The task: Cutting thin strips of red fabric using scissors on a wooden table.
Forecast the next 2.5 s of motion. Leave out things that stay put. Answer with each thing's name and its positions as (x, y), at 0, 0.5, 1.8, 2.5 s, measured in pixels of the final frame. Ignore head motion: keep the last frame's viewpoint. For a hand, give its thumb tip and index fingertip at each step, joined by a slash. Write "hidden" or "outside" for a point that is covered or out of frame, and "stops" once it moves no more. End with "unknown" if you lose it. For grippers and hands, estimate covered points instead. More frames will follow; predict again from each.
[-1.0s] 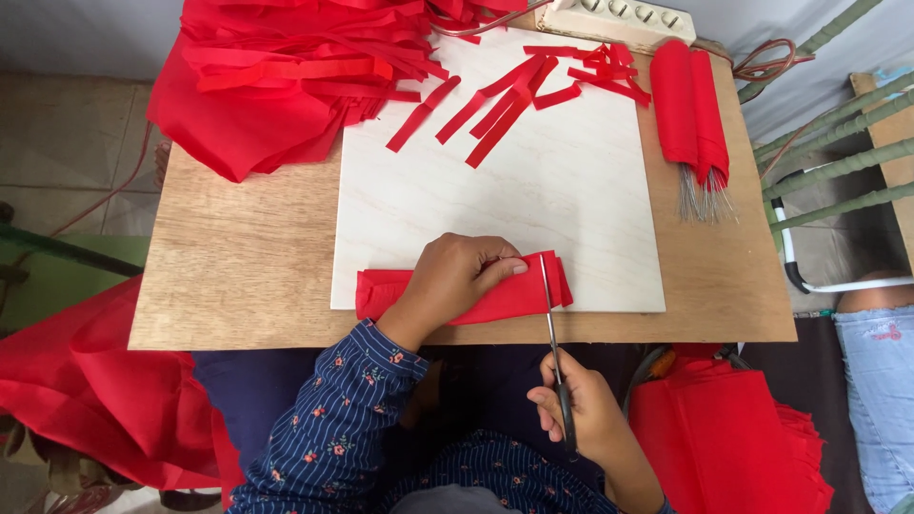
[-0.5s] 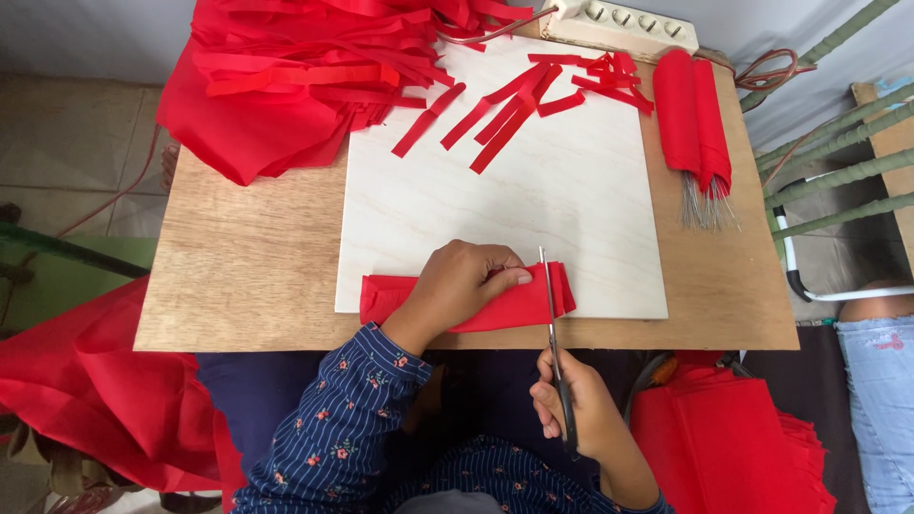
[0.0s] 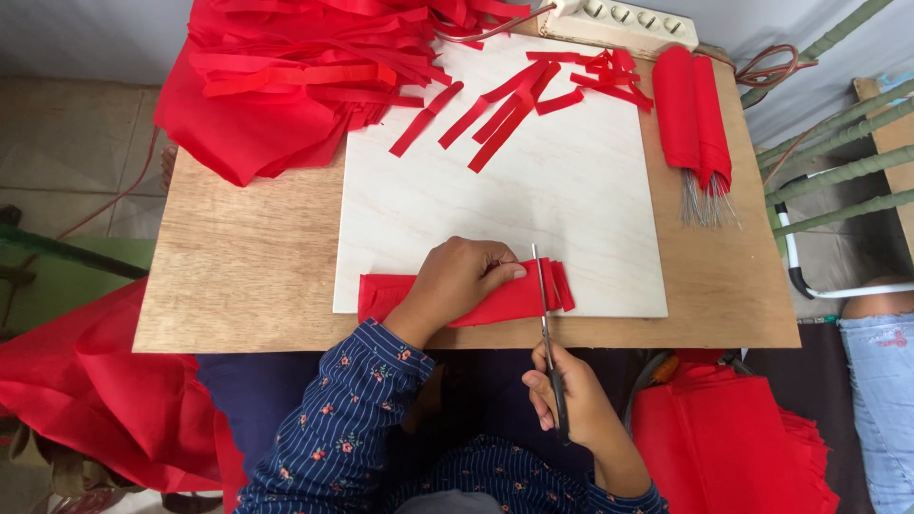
black-handled scissors: (550, 347) (546, 345) (630, 292) (610, 280)
left hand: (523, 269)/(509, 279) (521, 266)/(510, 275) (525, 280)/(519, 274) (516, 269)/(490, 270)
right hand: (522, 374)/(539, 378) (520, 370)/(538, 377) (553, 329)/(585, 330) (531, 304)/(569, 309)

